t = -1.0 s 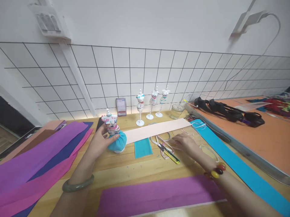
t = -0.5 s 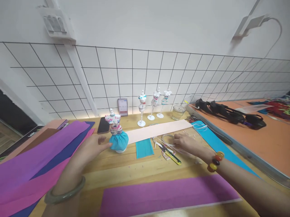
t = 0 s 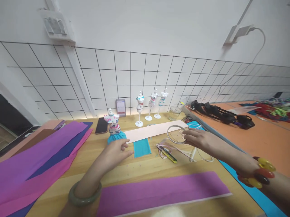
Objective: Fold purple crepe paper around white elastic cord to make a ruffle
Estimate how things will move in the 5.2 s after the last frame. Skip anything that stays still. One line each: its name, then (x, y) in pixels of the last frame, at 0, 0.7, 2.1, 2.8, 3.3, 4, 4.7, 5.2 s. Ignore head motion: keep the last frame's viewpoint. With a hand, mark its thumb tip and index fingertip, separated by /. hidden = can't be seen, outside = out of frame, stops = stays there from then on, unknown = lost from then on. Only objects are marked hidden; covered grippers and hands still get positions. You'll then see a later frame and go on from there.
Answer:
white tape roll: hidden (166, 123) (190, 129) (198, 136) (205, 134) (187, 138) (171, 155) (171, 157)
bunch of thin pink ribbon strips: (165, 151) (164, 160) (167, 157) (164, 154) (170, 133) (159, 139) (154, 137) (154, 137)
yellow and black thread snips: (169, 155) (169, 155) (169, 155) (167, 156) (169, 146) stops
left hand: (134, 150)/(131, 141) (159, 160)/(157, 149) (161, 192)/(159, 182) (169, 150)/(169, 150) (174, 126)/(174, 126) (167, 134)/(168, 136) (145, 184)/(149, 180) (142, 175)/(144, 177)

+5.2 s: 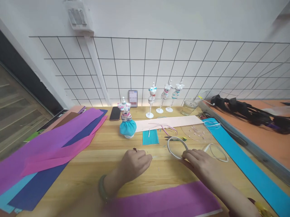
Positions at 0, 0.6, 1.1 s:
white tape roll: (178, 148) (157, 155) (163, 163)
left hand: (147, 158)/(149, 160) (142, 151)/(144, 154) (132, 139)/(133, 143)
right hand: (182, 159)/(183, 161) (157, 156)/(156, 155) (154, 144)/(156, 149)

